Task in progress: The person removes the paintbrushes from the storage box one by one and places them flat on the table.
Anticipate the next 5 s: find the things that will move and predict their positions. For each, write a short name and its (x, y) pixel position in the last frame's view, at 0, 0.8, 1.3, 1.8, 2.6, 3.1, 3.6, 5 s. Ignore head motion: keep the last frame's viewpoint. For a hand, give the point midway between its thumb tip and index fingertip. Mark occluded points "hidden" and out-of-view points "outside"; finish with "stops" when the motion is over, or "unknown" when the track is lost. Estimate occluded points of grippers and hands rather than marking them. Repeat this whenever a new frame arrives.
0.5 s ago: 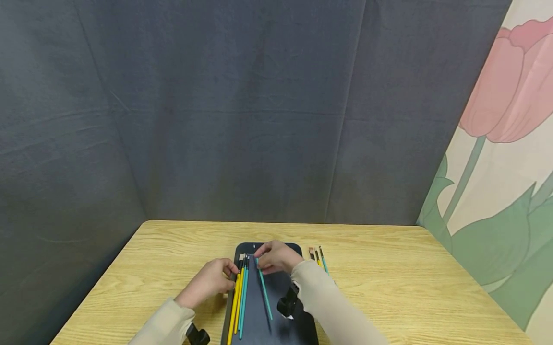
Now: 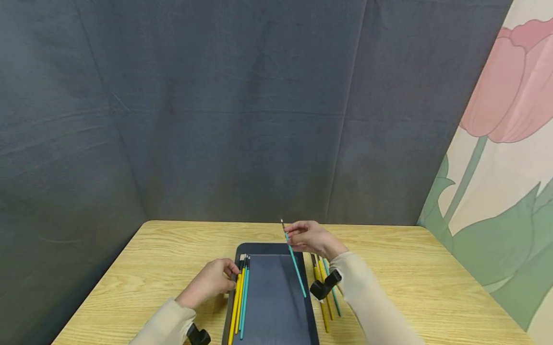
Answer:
thin teal paintbrush: (294, 261) (334, 265) (335, 275) (334, 278) (334, 278) (334, 279) (334, 279) (331, 270)
right hand: (293, 237) (334, 244) (338, 257) (336, 260) (334, 262) (334, 262) (334, 258) (262, 257)

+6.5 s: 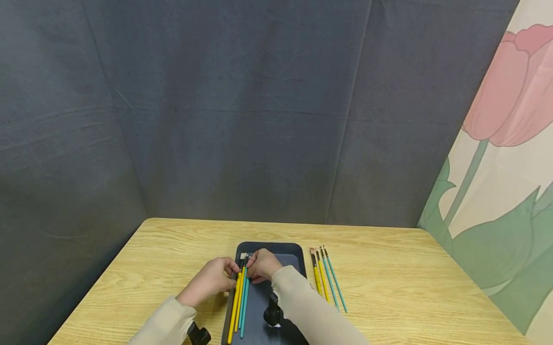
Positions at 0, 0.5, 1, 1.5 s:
long teal paintbrush: (245, 300) (245, 300) (252, 302) (258, 294)

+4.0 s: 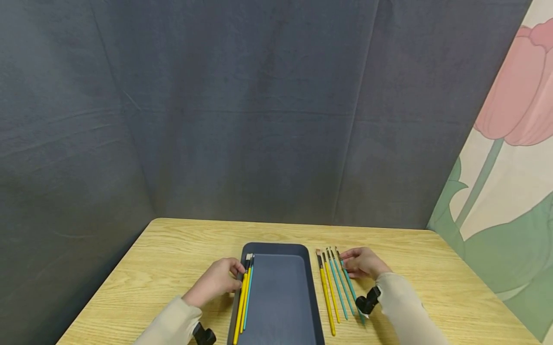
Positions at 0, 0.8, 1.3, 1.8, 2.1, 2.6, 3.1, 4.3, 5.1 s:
right hand: (348, 262) (346, 263) (345, 263) (345, 260) (344, 254) (327, 247) (300, 243) (257, 273) (256, 276)

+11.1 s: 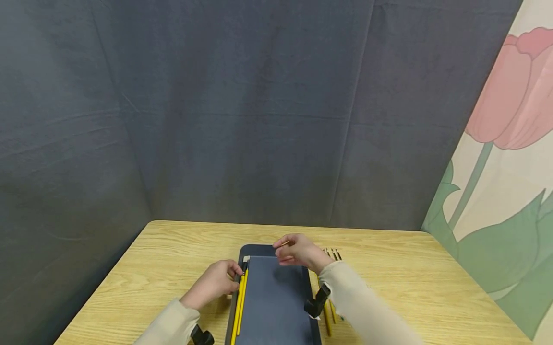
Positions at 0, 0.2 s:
right hand: (282, 251) (270, 256)

